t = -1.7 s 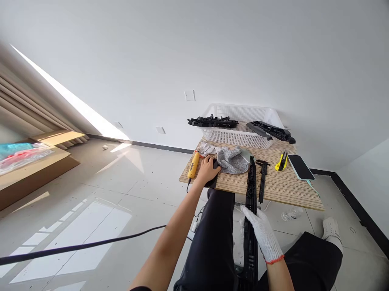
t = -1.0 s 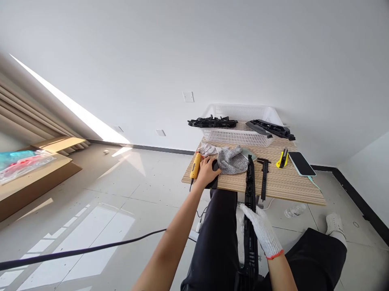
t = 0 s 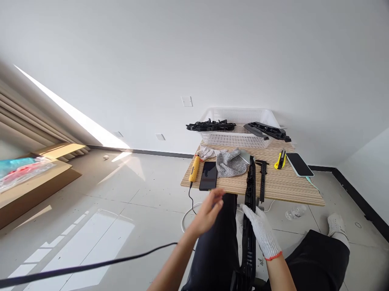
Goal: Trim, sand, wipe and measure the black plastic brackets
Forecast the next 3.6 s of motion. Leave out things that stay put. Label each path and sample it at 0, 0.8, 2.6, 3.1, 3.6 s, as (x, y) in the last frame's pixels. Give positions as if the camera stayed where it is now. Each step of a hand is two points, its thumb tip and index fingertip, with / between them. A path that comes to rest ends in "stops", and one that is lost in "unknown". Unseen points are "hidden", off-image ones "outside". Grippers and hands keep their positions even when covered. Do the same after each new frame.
long black plastic bracket: (249, 218) (246, 194) (235, 189) (235, 190) (237, 195)
black caliper: (263, 179) (265, 177) hidden hidden (251, 178)
left hand: (218, 198)/(223, 188) (237, 234)/(239, 212) (215, 230)/(223, 210) (218, 238)/(223, 210) (226, 244)/(230, 205)
right hand: (242, 202)/(241, 213) (260, 177)/(267, 176) unknown

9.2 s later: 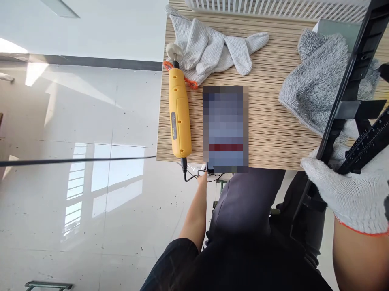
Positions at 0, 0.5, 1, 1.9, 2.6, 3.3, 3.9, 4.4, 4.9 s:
long black plastic bracket: hidden hidden (327, 134) (313, 210) (299, 161) (298, 176) (286, 192) (291, 201) (299, 193)
black caliper: hidden hidden (350, 125) outside (371, 106) (383, 105) outside outside outside
black charging cable: hidden hidden (105, 146) (128, 178) stops

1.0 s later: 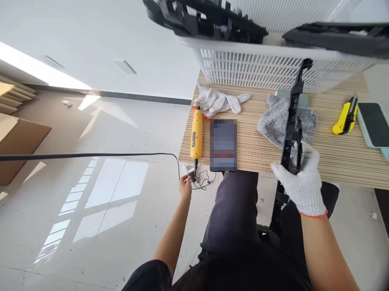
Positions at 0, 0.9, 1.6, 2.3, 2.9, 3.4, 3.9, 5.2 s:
long black plastic bracket: (288, 150) (283, 203) (277, 170) (274, 179) (266, 192) (270, 199) (277, 193) (271, 192)
black caliper: (298, 144) (316, 168) (312, 134) (317, 133) (340, 134) (334, 131) (341, 124) (351, 131)
black charging cable: (134, 154) (141, 183) stops
left hand: (190, 174)/(188, 174) (271, 255)/(283, 228) (276, 228)/(280, 220) (271, 221)/(279, 215) (259, 237)/(267, 217) (261, 250)/(273, 233) (266, 251)/(275, 234) (262, 248)/(269, 230)
right hand: (271, 165)/(295, 147) (318, 191)/(300, 169) (315, 137)/(310, 154) (316, 147)/(311, 138) (337, 151)/(331, 135) (349, 144)/(348, 138) (369, 139)/(352, 128) unknown

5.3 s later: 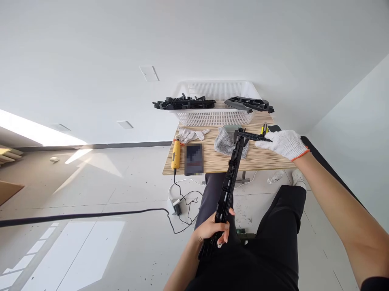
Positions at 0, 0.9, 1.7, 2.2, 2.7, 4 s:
black caliper: (252, 137) (251, 144) (245, 153) (246, 153) (247, 152) (244, 169)
right hand: (257, 142)/(268, 142) (257, 149)/(268, 150) (258, 158)/(258, 162) unknown

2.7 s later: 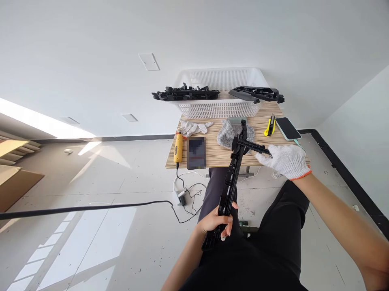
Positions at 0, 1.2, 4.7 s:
long black plastic bracket: (231, 179) (231, 183) (252, 139)
black caliper: (252, 146) (249, 164) hidden
black charging cable: (131, 205) (131, 205) (151, 215)
left hand: (231, 222)/(238, 209) (231, 218)/(238, 206) (184, 187)/(193, 190)
right hand: (259, 154)/(274, 157) (257, 168)/(272, 171) (239, 164)/(236, 163)

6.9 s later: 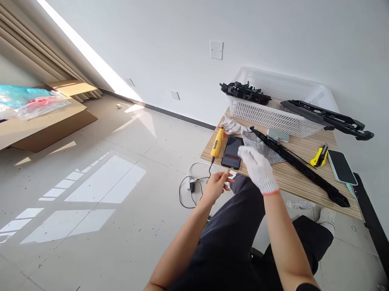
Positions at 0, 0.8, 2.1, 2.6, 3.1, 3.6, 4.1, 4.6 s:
long black plastic bracket: (296, 163) (296, 163) (296, 163) (296, 163) (296, 163) (296, 162) (291, 162) (303, 184)
black charging cable: (182, 203) (183, 203) (184, 203) (185, 203) (184, 204) (186, 211) stops
left hand: (230, 170)/(233, 177) (232, 168)/(234, 175) (231, 170)/(234, 176) (232, 170)/(232, 176) (233, 169)/(234, 175) (228, 188)/(217, 175) (247, 208)/(248, 198) (284, 237)/(281, 220)

